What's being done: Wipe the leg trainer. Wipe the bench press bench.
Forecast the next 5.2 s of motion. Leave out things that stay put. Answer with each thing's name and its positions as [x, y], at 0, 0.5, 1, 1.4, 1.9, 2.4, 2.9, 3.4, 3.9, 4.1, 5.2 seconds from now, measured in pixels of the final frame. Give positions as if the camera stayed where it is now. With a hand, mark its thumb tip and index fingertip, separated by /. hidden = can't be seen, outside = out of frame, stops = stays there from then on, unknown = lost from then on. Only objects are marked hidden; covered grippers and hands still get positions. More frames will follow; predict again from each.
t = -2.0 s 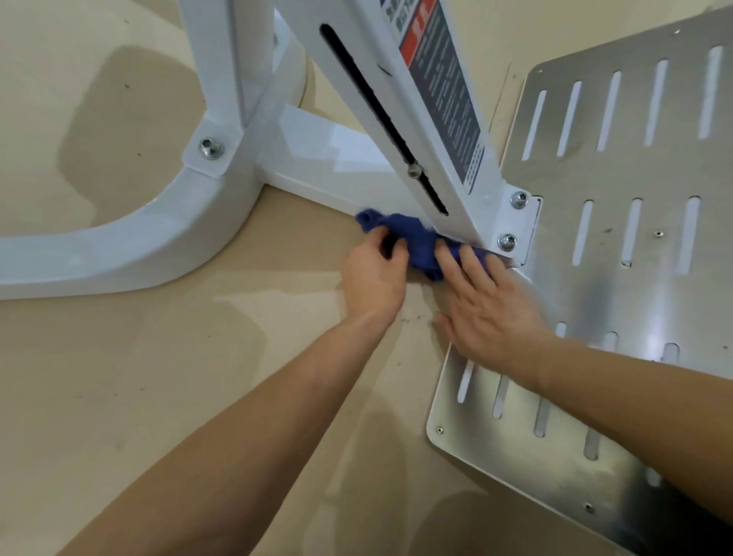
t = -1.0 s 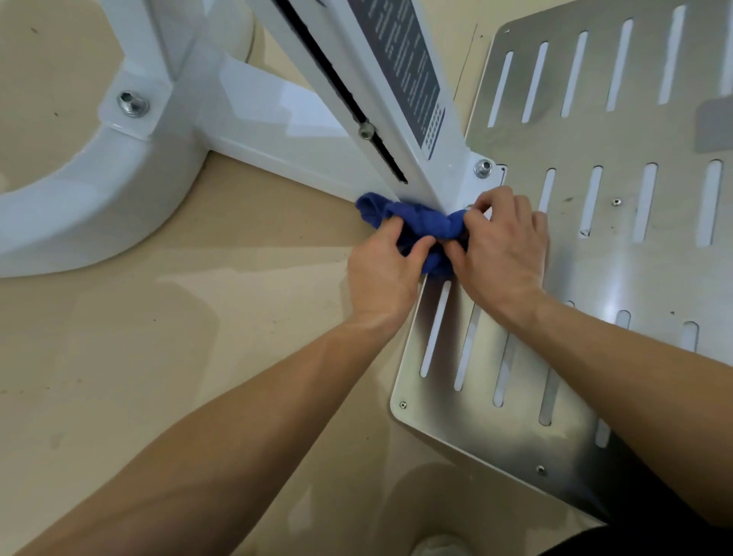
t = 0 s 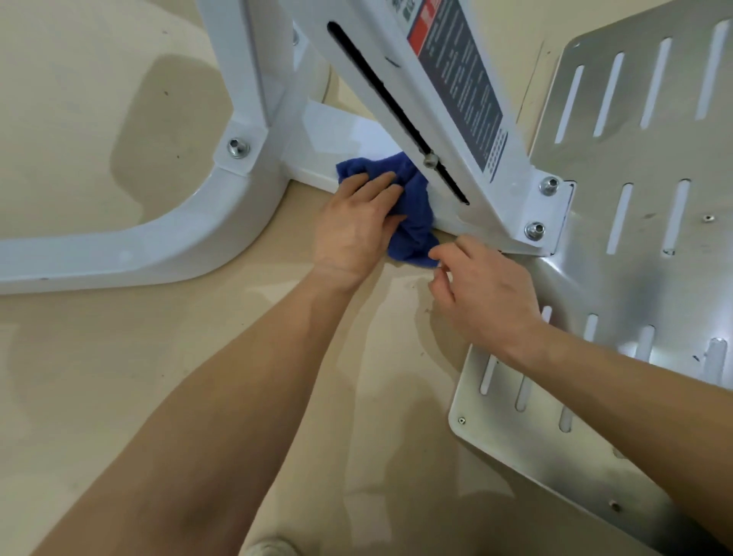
blue cleaning cloth: [403, 206] [404, 384] hidden hidden hidden hidden hidden hidden hidden hidden outside
left hand: [395, 210]/[390, 195] [405, 404]/[391, 359] unknown
right hand: [442, 267]/[438, 258] [419, 395]/[386, 345] unknown

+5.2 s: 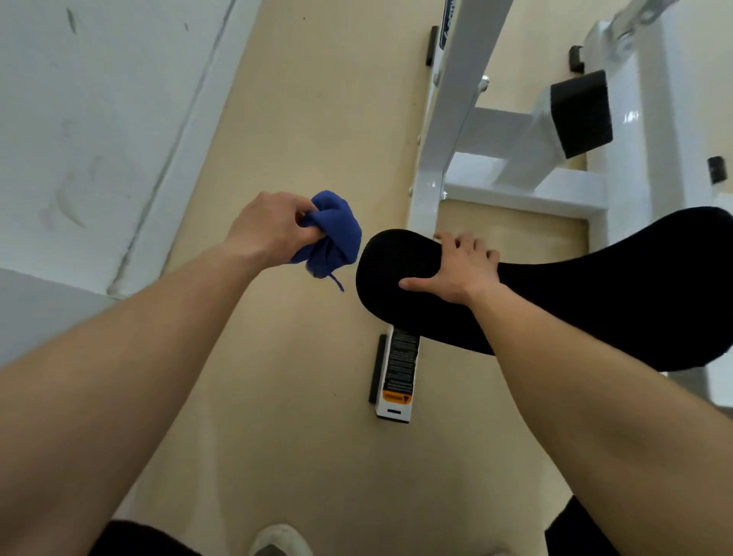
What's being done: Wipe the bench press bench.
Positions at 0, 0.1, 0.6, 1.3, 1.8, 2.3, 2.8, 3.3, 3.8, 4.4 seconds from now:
blue cleaning cloth: [331, 233] [345, 231] [373, 229] [409, 233] [422, 221] [418, 253] [421, 260] [413, 308] [405, 377] [420, 247]
black padded belt with strap: [550, 298] [562, 308] [629, 286] [584, 297] stops
left hand: [316, 226]/[313, 234] [328, 225]/[327, 232] [361, 219]/[360, 228] [404, 224]/[401, 218] [383, 227]/[382, 216] [407, 247]/[404, 265] [407, 261]/[412, 265] [396, 313]/[404, 322] [385, 385]/[392, 389] [406, 241]/[413, 253]
right hand: [401, 283]/[440, 239] [418, 287]/[458, 253] [506, 262]/[553, 224] [417, 250]/[414, 228] [458, 223]/[453, 211] [434, 251]/[415, 261] [420, 269]/[418, 260] [412, 318]/[414, 307] [400, 392]/[403, 371] [426, 243]/[416, 244]

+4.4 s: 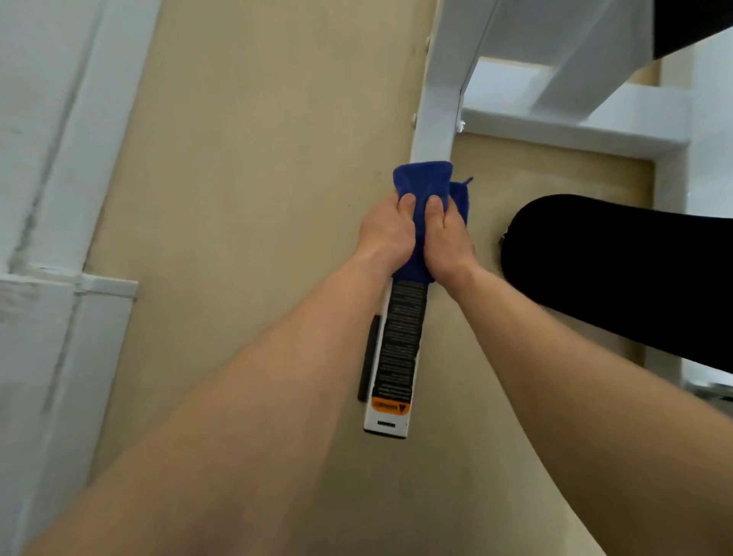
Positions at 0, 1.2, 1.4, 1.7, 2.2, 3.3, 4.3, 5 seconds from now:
blue cleaning cloth: [425, 201] [447, 115] [445, 119] [441, 112] [420, 226] outside outside outside
left hand: [405, 192]/[415, 210] [424, 108]/[428, 119] [433, 86]/[436, 98] [427, 103]/[434, 117] [402, 192]/[411, 204] outside outside unknown
right hand: [433, 196]/[420, 197] [453, 126]/[441, 141] [455, 89]/[463, 109] [451, 104]/[450, 123] [439, 209]/[437, 205] outside outside unknown

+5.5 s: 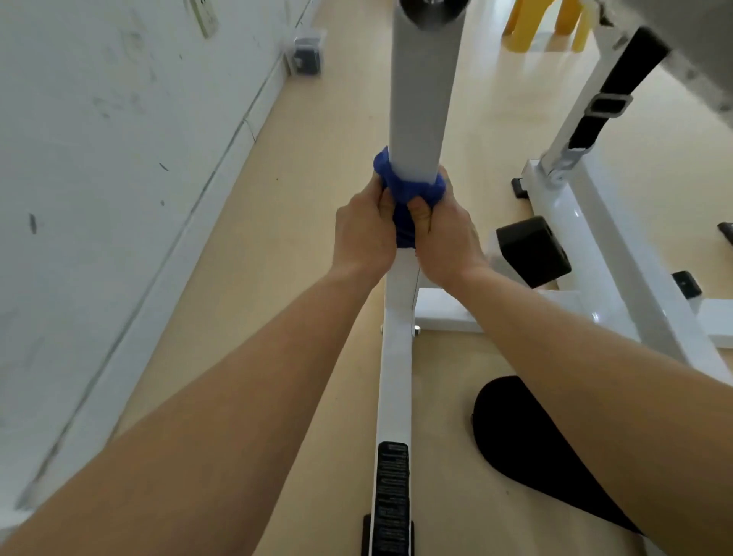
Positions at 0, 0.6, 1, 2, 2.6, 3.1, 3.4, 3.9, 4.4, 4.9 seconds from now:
blue cleaning cloth: [405, 195] [404, 247] [405, 283] [400, 299] [397, 359] [396, 390] [397, 413] [449, 338] [456, 296] [445, 272]
left hand: [384, 188]/[399, 197] [388, 241]/[396, 246] [394, 269]/[397, 281] [388, 293]/[390, 307] [383, 356]/[386, 373] [380, 379]/[382, 395] [379, 396]/[372, 416] [438, 325]/[441, 328] [401, 310]/[411, 305] [358, 325]/[371, 322]
right hand: [413, 191]/[410, 173] [409, 256]/[424, 238] [412, 276]/[418, 286] [415, 298]/[417, 308] [408, 357]/[409, 369] [402, 388]/[412, 410] [405, 402]/[413, 406] [466, 329]/[453, 321] [467, 284]/[485, 278] [432, 297]/[437, 268]

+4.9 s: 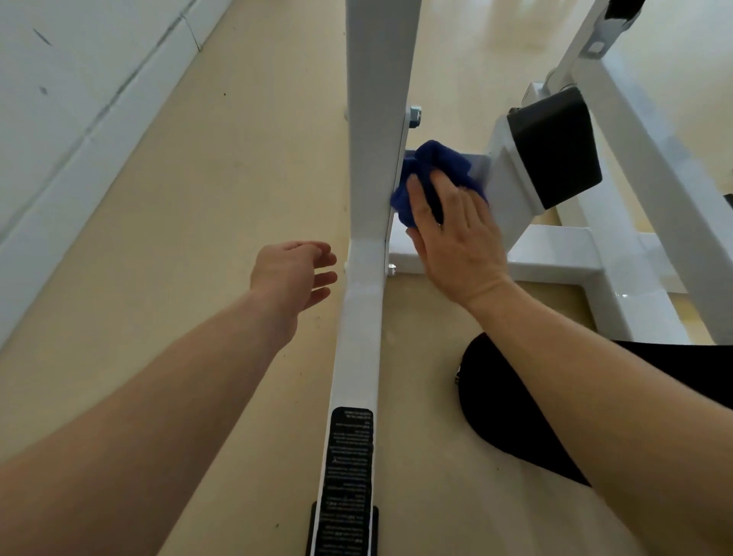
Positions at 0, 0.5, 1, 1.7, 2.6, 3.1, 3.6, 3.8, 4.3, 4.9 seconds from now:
blue cleaning cloth: [433, 181] [422, 198] [444, 183] [424, 175] [449, 250] [451, 261] [426, 304] [424, 301] [412, 287] [411, 248]
left hand: [310, 254]/[329, 250] [306, 260]/[325, 261] [307, 276]/[321, 278] [296, 269]/[310, 270] [322, 253]/[345, 254] [323, 250]/[343, 252] [411, 292]/[406, 282] [403, 276]/[395, 270] [404, 245]/[402, 248] [324, 253]/[343, 258]
right hand: [414, 219]/[421, 175] [445, 204]/[422, 187] [468, 197]/[452, 166] [436, 185]/[435, 165] [483, 259]/[490, 239] [488, 262]/[496, 249] [436, 301]/[447, 277] [434, 298]/[449, 271] [408, 303]/[419, 238] [408, 266]/[404, 238]

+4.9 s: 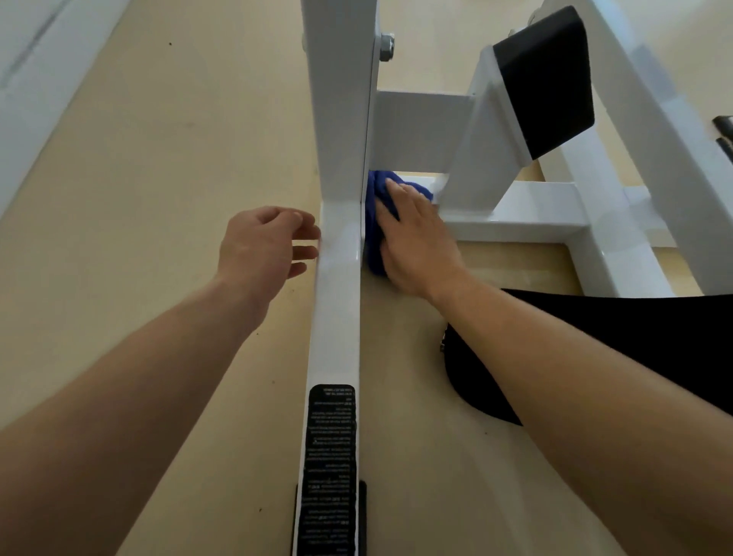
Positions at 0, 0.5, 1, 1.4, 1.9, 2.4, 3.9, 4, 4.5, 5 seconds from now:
blue cleaning cloth: [389, 210] [393, 204] [416, 228] [527, 211] [553, 197] [524, 210] [430, 255] [411, 250] [386, 254] [442, 254]
left hand: [291, 217]/[313, 222] [266, 232]/[290, 234] [274, 238]/[299, 246] [371, 239]/[385, 252] [416, 246]/[428, 260] [420, 251]/[430, 263] [359, 230]/[363, 221] [331, 234]/[339, 224] [285, 243]/[302, 233] [295, 242]/[313, 235]
right hand: [386, 230]/[382, 199] [387, 218]/[387, 192] [444, 256]/[429, 231] [525, 218]/[531, 186] [542, 201]/[540, 184] [514, 233]/[518, 197] [444, 250]/[443, 223] [419, 244]/[421, 220] [392, 262]/[387, 238] [458, 238]/[459, 233]

